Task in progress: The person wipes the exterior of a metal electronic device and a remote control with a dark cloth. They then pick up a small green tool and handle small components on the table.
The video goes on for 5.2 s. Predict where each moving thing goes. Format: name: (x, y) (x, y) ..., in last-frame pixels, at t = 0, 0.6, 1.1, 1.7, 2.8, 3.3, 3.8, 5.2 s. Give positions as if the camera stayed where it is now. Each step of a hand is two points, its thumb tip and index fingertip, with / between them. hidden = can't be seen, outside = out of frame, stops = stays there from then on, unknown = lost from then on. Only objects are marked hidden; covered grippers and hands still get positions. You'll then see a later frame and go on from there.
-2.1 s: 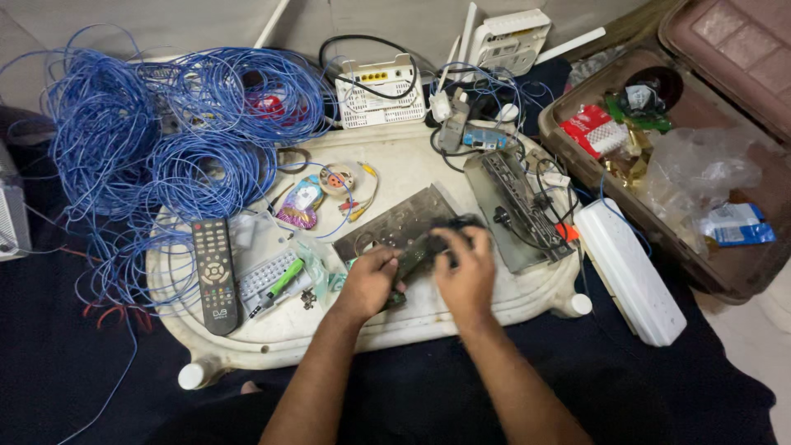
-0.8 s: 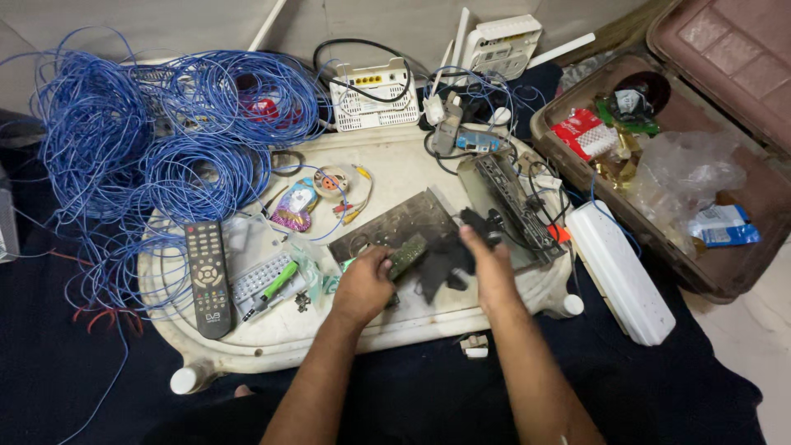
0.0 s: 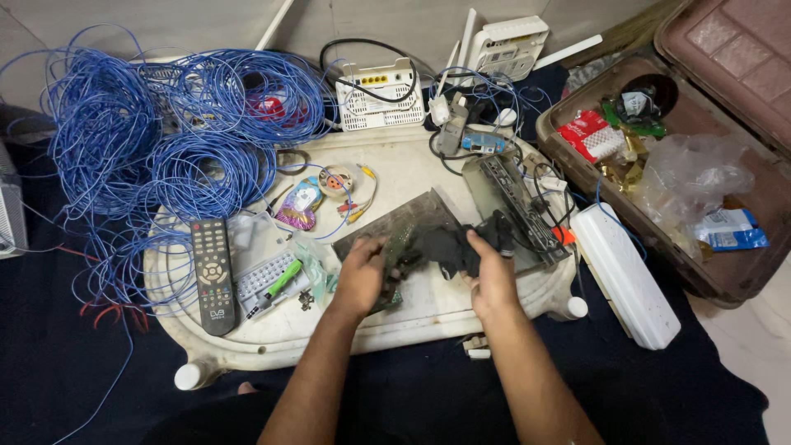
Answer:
dark cloth: (460, 246) (448, 253) (413, 247) (444, 241) (453, 231) (449, 233) (481, 227) (475, 246)
narrow circuit board strip: (397, 247) (381, 245) (391, 240) (391, 245) (410, 244) (410, 245) (422, 248) (428, 256)
left hand: (384, 247)/(390, 235) (368, 243)/(378, 225) (369, 248)/(384, 231) (372, 245)/(386, 231) (405, 271)/(400, 225) (400, 274)/(405, 231) (396, 275)/(413, 243) (404, 272)/(398, 239)
right hand: (471, 240)/(480, 232) (507, 229)/(460, 231) (403, 277)/(384, 263) (436, 255)/(428, 239) (434, 254)/(429, 234) (433, 259)/(420, 240) (459, 248)/(447, 228) (450, 258)/(457, 239)

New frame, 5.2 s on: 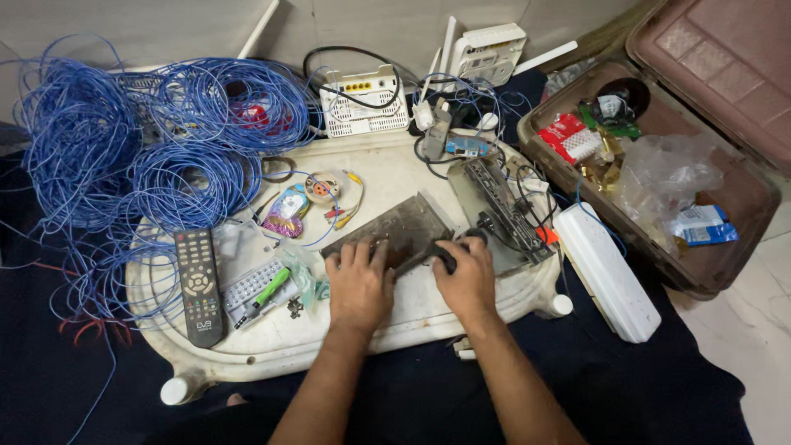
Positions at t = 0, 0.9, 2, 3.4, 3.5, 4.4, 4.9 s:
dark cloth: (460, 247) (467, 262) (438, 238) (492, 229) (512, 226) (417, 235) (453, 242)
grey vented metal cover: (491, 216) (484, 212) (469, 222) (408, 235) (408, 234) (411, 237) (407, 241)
black plastic front panel: (508, 210) (500, 209) (484, 228) (518, 253) stops
left hand: (391, 275)/(383, 243) (432, 298)/(440, 278) (410, 275)/(388, 214) (355, 248)/(322, 210) (353, 247)/(326, 209) (360, 253)/(335, 217) (356, 251)/(337, 216)
right hand: (436, 260)/(442, 241) (475, 288)/(468, 245) (418, 256)/(428, 226) (485, 248)/(509, 226) (501, 236)/(519, 224) (406, 259)/(416, 224) (435, 267)/(441, 258)

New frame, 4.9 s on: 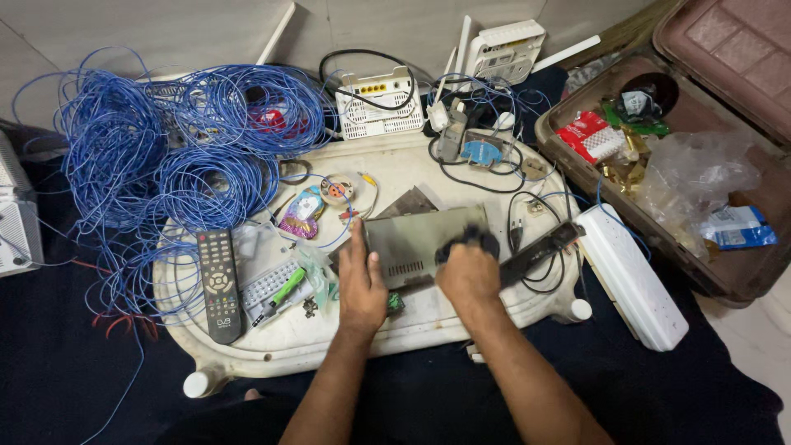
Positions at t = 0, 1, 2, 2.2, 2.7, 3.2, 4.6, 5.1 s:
dark cloth: (470, 246) (401, 238) (456, 223) (463, 224) (452, 231) (457, 243) (389, 272) (478, 248)
grey vented metal cover: (423, 244) (432, 236) (422, 239) (422, 239) (419, 240) (412, 233) (377, 209) (442, 233)
left hand: (373, 253)/(355, 218) (377, 256)/(359, 219) (380, 255)/(363, 216) (380, 255)/(359, 214) (380, 254)/(355, 212) (381, 258)/(355, 223) (333, 240)/(303, 227) (417, 262)/(392, 218)
right hand: (451, 270)/(457, 262) (417, 273)/(402, 230) (453, 258)/(451, 219) (450, 253)/(458, 216) (441, 258)/(444, 216) (451, 264)/(450, 248) (379, 262)/(376, 244) (501, 237)/(485, 234)

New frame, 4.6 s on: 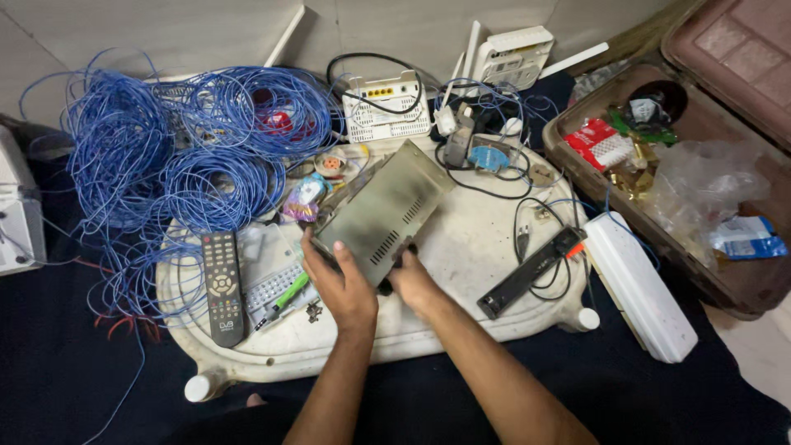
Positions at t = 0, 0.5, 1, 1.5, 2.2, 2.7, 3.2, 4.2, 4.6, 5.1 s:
dark cloth: (395, 274) (486, 251) (491, 264) (430, 262) (451, 233) (472, 230) (432, 253) (445, 235) (479, 239) (500, 243)
grey vented metal cover: (384, 213) (451, 238) (422, 264) (433, 260) (412, 270) (418, 265) (420, 257) (419, 269) (424, 268) (427, 265)
left hand: (339, 244)/(309, 230) (424, 268)/(400, 223) (376, 308)/(358, 249) (421, 331)/(365, 264) (407, 328)/(363, 265) (410, 330)/(365, 263) (410, 327)/(348, 273) (408, 329)/(357, 278) stops
right hand: (385, 265)/(382, 247) (509, 241)/(494, 237) (490, 259)/(494, 255) (420, 299)/(420, 265) (438, 264)/(430, 242) (450, 262)/(445, 242) (419, 280)/(417, 262) (433, 264)/(420, 244) (457, 268)/(452, 241) (479, 264)/(481, 237)

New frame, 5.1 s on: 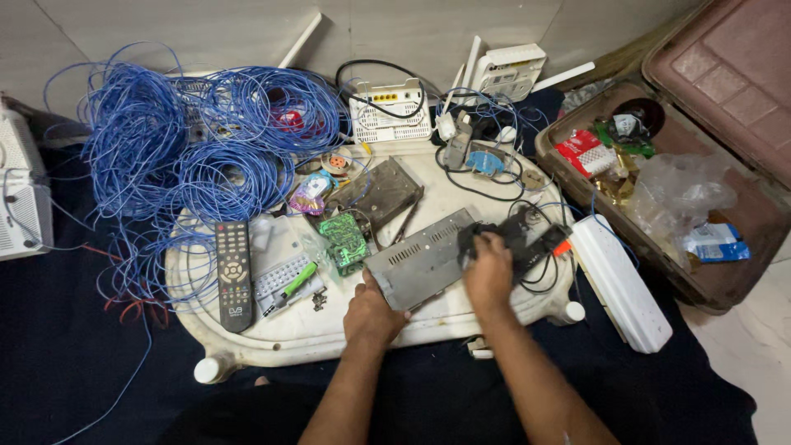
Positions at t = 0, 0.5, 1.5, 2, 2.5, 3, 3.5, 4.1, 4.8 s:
dark cloth: (494, 241) (472, 274) (465, 226) (513, 232) (588, 244) (433, 214) (483, 205) (434, 216) (465, 246)
grey vented metal cover: (426, 260) (426, 257) (405, 244) (424, 236) (374, 226) (411, 244) (427, 235) (423, 245) (427, 279)
left hand: (409, 318)/(360, 268) (409, 316)/(353, 264) (401, 253)/(387, 248) (411, 256)/(400, 239) (370, 246)/(357, 236) (409, 263)/(404, 243) (416, 259)/(409, 243) (405, 262)/(409, 236) (386, 239)/(372, 224)
right hand: (475, 261)/(477, 234) (438, 280)/(459, 269) (445, 261)/(440, 236) (519, 237)/(538, 228) (581, 239)/(601, 229) (432, 247)/(419, 215) (448, 233)/(447, 208) (421, 265)/(414, 237) (448, 277)/(451, 271)

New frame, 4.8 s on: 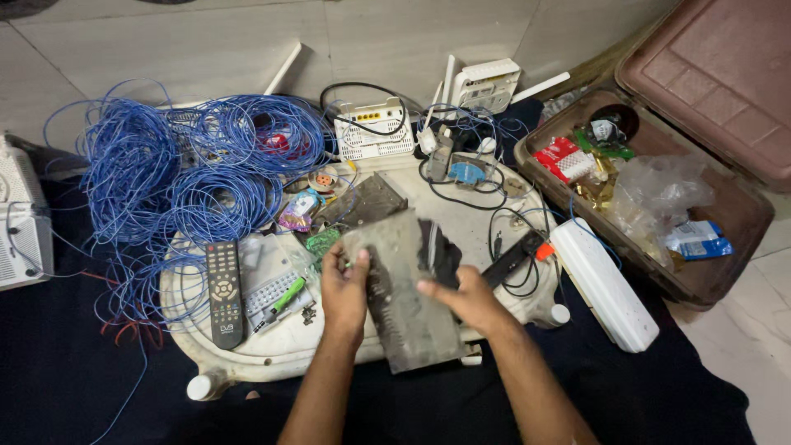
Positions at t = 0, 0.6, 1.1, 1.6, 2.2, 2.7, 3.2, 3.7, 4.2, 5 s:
dark cloth: (441, 257) (460, 257) (505, 236) (425, 227) (430, 227) (418, 228) (463, 217) (421, 226) (424, 228) (473, 221)
grey vented metal cover: (405, 290) (446, 290) (399, 263) (397, 263) (406, 264) (401, 268) (417, 262) (407, 268) (406, 270) (423, 258)
left hand: (363, 254)/(350, 240) (438, 321)/(424, 267) (374, 256)/(376, 261) (389, 280)/(375, 236) (375, 278)/(376, 250) (374, 278)/(375, 248) (387, 276)/(390, 250) (386, 276)/(380, 254) (395, 276)/(384, 256) (388, 282)/(394, 251)
right hand: (425, 288)/(430, 282) (454, 260)/(441, 272) (504, 225)/(503, 243) (414, 271)/(400, 243) (413, 259)/(415, 241) (412, 261)/(410, 242) (433, 253)/(425, 230) (422, 265)/(407, 244) (417, 264)/(407, 242) (434, 248)/(436, 230)

